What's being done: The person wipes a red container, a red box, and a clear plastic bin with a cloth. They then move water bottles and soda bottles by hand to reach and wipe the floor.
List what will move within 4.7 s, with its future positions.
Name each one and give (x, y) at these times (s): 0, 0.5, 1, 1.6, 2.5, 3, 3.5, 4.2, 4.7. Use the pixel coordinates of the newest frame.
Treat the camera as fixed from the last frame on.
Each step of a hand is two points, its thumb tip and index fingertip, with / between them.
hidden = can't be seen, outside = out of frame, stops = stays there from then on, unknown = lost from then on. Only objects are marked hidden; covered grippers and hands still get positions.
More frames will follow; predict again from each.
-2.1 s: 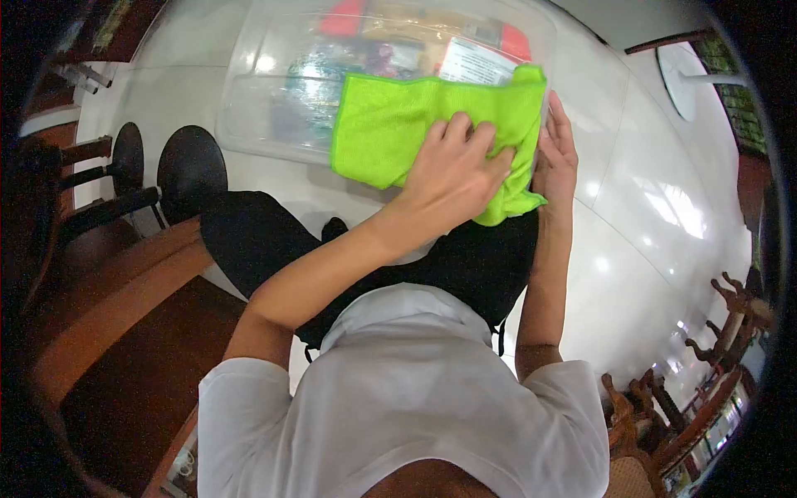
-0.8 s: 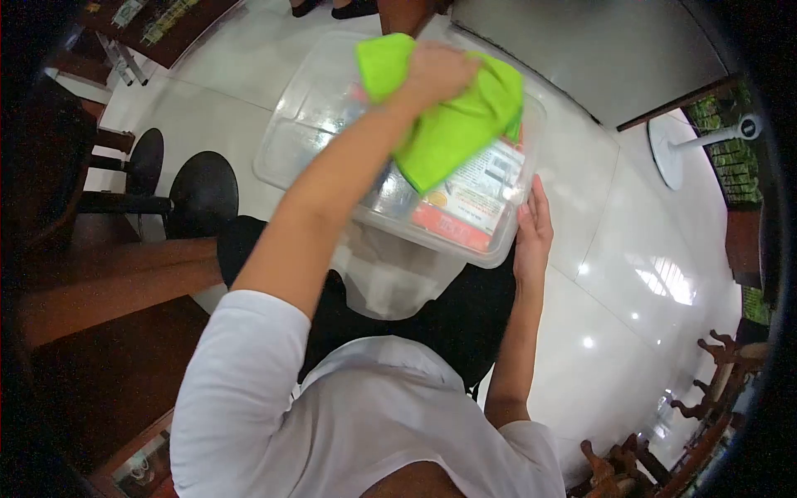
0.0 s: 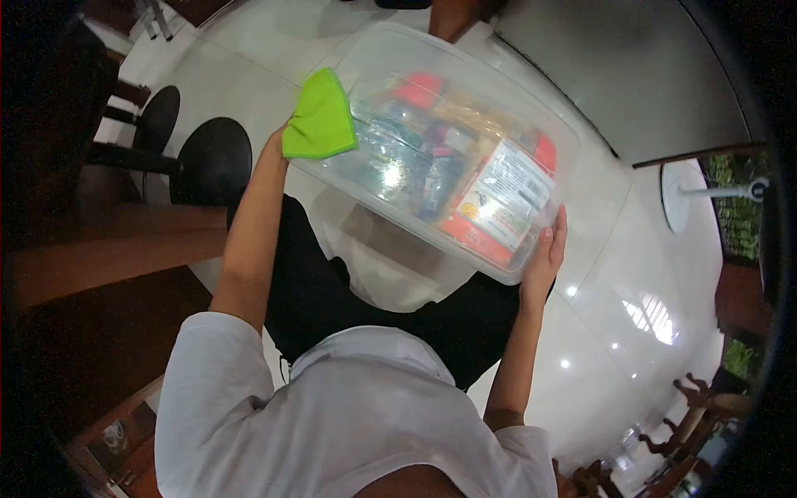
green cleaning cloth: (320, 120) (326, 156) (453, 239) (438, 174) (309, 110) (308, 151) (315, 181) (310, 167) (307, 161)
clear plastic bin with red package and white label: (438, 152) (405, 154) (388, 148) (417, 144) (419, 141) (385, 140) (389, 144) (380, 151) (379, 155)
left hand: (313, 98)/(329, 103) (303, 153)/(314, 139) (463, 230)/(441, 193) (436, 166)/(448, 160) (306, 77)/(291, 47) (308, 147)/(302, 127) (305, 166)/(312, 155) (311, 157)/(316, 149) (297, 146)/(307, 140)
right hand: (548, 223)/(559, 204) (440, 242)/(431, 185) (469, 217)/(431, 164) (493, 177)/(477, 122) (491, 179)/(471, 113) (408, 235)/(423, 204) (421, 225)/(415, 200) (418, 227)/(421, 205) (421, 227)/(422, 206)

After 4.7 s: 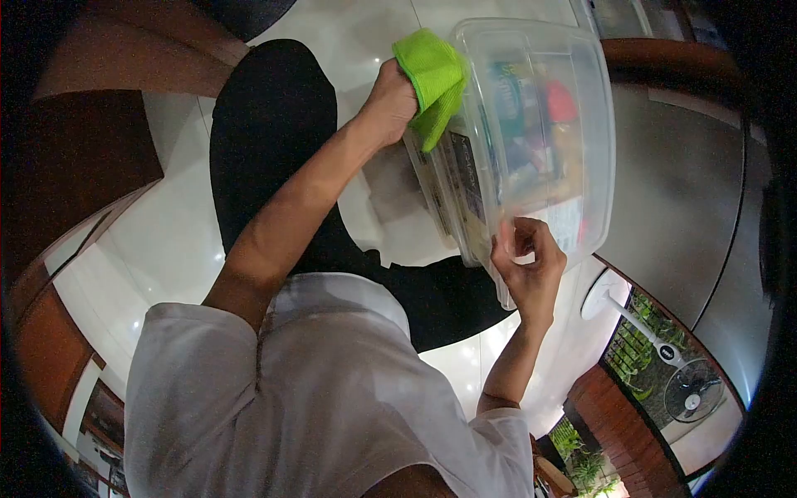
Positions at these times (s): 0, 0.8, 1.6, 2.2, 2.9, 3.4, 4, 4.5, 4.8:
green cleaning cloth: (433, 81) (436, 79) (476, 39) (636, 270) (577, 255) (550, 271) (516, 286) (491, 189) (479, 172)
clear plastic bin with red package and white label: (523, 156) (518, 156) (538, 163) (647, 261) (549, 179) (553, 177) (551, 172) (550, 48) outside
left hand: (444, 61)/(448, 60) (455, 78)/(454, 61) outside (613, 312)/(652, 288) (490, 129)/(517, 102) (491, 133)/(505, 91) (485, 121)/(479, 119) (516, 56)/(502, 34) outside
right hand: (498, 236)/(514, 222) (497, 231)/(511, 224) (483, 232)/(507, 213) (622, 286)/(629, 247) (598, 236)/(596, 219) (585, 246)/(582, 221) (550, 262)/(545, 252) (538, 176)/(526, 155) (534, 171)/(523, 153)

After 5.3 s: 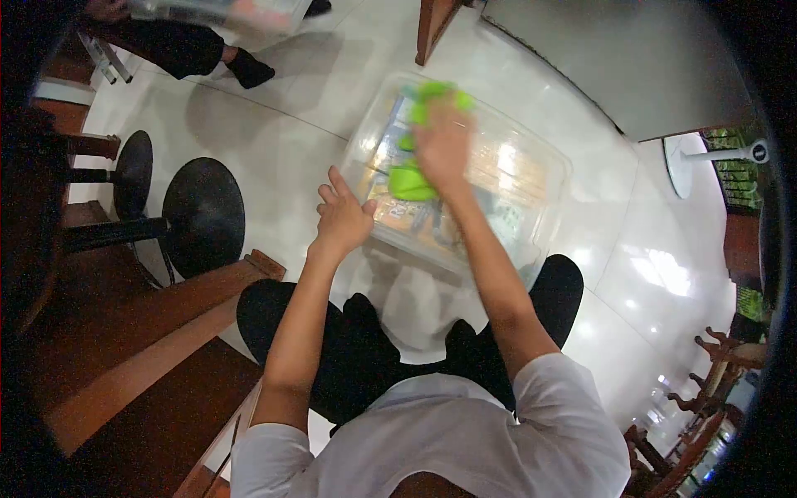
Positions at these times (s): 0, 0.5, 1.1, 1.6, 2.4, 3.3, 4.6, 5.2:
green cleaning cloth: (421, 139) (534, 170) (365, 117) (509, 170) (539, 221) (558, 217) (391, 167) (563, 194)
clear plastic bin with pasta packets: (458, 177) (438, 177) (447, 174) (447, 172) (448, 178) (451, 178) (456, 179) (448, 181)
left hand: (373, 200)/(327, 167) (366, 198)/(325, 163) (368, 198)/(325, 165) (370, 196)/(328, 165) (366, 202)/(330, 168) (372, 202)/(332, 167) (336, 200)/(333, 163) (334, 198)/(333, 160)
right hand: (415, 123)/(437, 94) (533, 167)/(553, 146) (352, 102)/(336, 88) (515, 149)/(529, 134) (559, 201)/(562, 195) (567, 188)/(565, 174) (393, 166)/(389, 138) (570, 205)/(557, 191)

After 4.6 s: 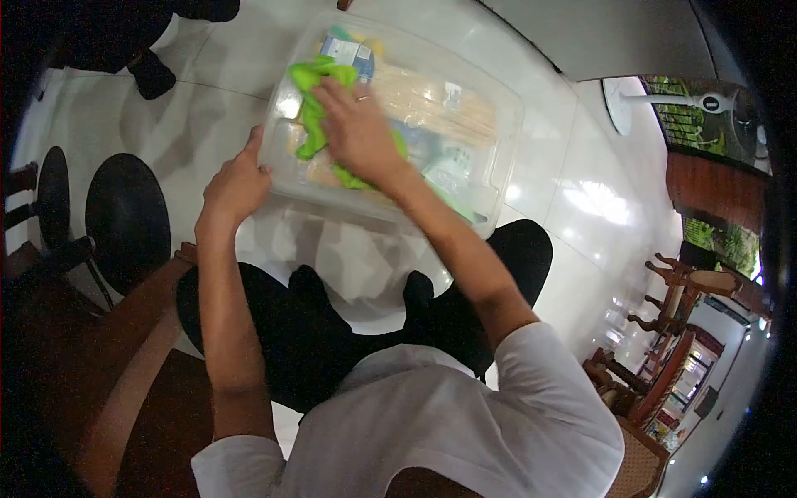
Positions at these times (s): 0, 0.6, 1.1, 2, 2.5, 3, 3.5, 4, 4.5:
green cleaning cloth: (324, 118) (514, 132) (521, 118) (517, 107) (397, 64) (404, 71) (473, 158) (407, 181) (492, 163)
clear plastic bin with pasta packets: (396, 124) (391, 127) (388, 133) (387, 128) (382, 124) (393, 123) (387, 125) (381, 125) (374, 119)
left hand: (264, 168)/(255, 125) (262, 165)/(255, 122) (263, 168)/(254, 123) (261, 162)/(257, 122) (264, 165)/(257, 120) (263, 168)/(258, 123) (259, 163)/(255, 121) (257, 113)/(257, 124) (453, 147)/(454, 98)
right hand: (327, 117)/(319, 86) (522, 143)/(508, 130) (530, 124)/(515, 115) (519, 120)/(517, 107) (326, 33)/(337, 12) (393, 67)/(390, 49) (455, 142)/(460, 133) (370, 221)/(374, 201) (494, 173)/(486, 159)

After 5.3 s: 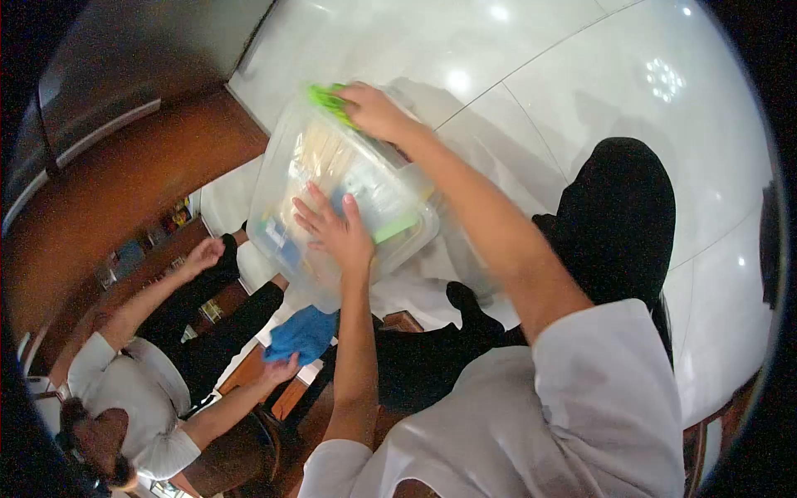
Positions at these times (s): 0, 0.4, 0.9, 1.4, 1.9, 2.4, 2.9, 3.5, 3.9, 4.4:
green cleaning cloth: (331, 103) (445, 214) (389, 288) (375, 204) (358, 124) (307, 200) (309, 215) (333, 245) (334, 233) (390, 225)
clear plastic bin with pasta packets: (342, 197) (337, 203) (348, 196) (252, 288) hidden hidden hidden hidden hidden hidden
clear plastic bin with noodle packets: (429, 102) (429, 102) (429, 102) (429, 102) (439, 93) (445, 75) (443, 67) (436, 60) (435, 61) (433, 68)
left hand: (348, 193)/(311, 182) (361, 264)/(341, 259) (376, 285)/(378, 272) (365, 248)/(350, 249) (366, 246)/(349, 249) (366, 249)/(347, 250) (365, 247)/(350, 251) (355, 265)/(370, 242) (353, 263)/(364, 245) (354, 252)/(360, 245)
right hand: (343, 105)/(331, 90) (438, 199)/(437, 185) (381, 272)/(383, 268) (394, 219)/(370, 208) (369, 128)/(348, 120) (316, 201)/(307, 199) (312, 215)/(306, 211) (347, 248)/(343, 248) (334, 233)/(328, 228) (399, 226)/(391, 225)

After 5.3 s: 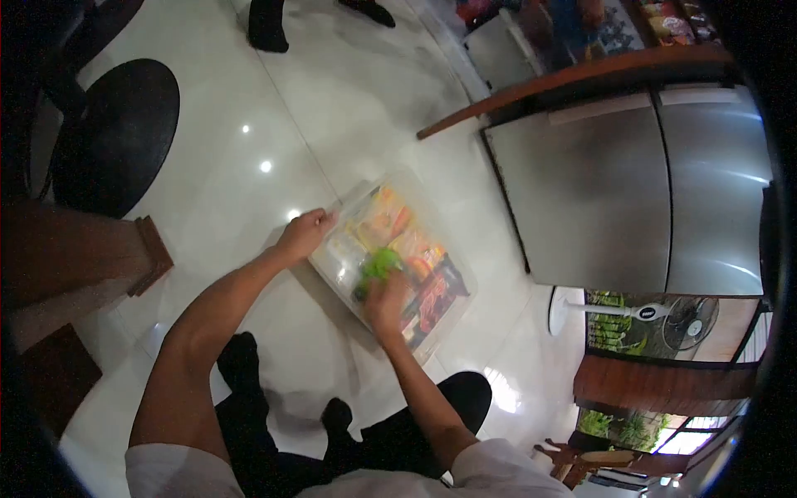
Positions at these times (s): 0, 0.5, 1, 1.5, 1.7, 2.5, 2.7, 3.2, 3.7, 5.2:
green cleaning cloth: (379, 268) (462, 267) (424, 175) (473, 283) (457, 306) (402, 328) (433, 343) (317, 259) (445, 366) hidden
clear plastic bin with noodle packets: (392, 261) (390, 260) (400, 266) (400, 263) (401, 266) (400, 267) (389, 263) (427, 212) (533, 143) hidden
left hand: (340, 213)/(326, 224) (340, 229)/(322, 228) (342, 227)/(326, 229) (342, 224)/(321, 227) (347, 226)/(323, 228) (346, 222)/(326, 226) (344, 224)/(324, 229) (350, 176)/(325, 184) (359, 86)/(309, 49) unknown
right hand: (371, 277)/(384, 263) (459, 268)/(464, 261) (432, 186)/(432, 189) (473, 289)/(477, 283) (448, 317)/(457, 315) (406, 339)/(411, 326) (437, 329)/(426, 323) (328, 239)/(315, 214) (458, 348)/(440, 345) unknown

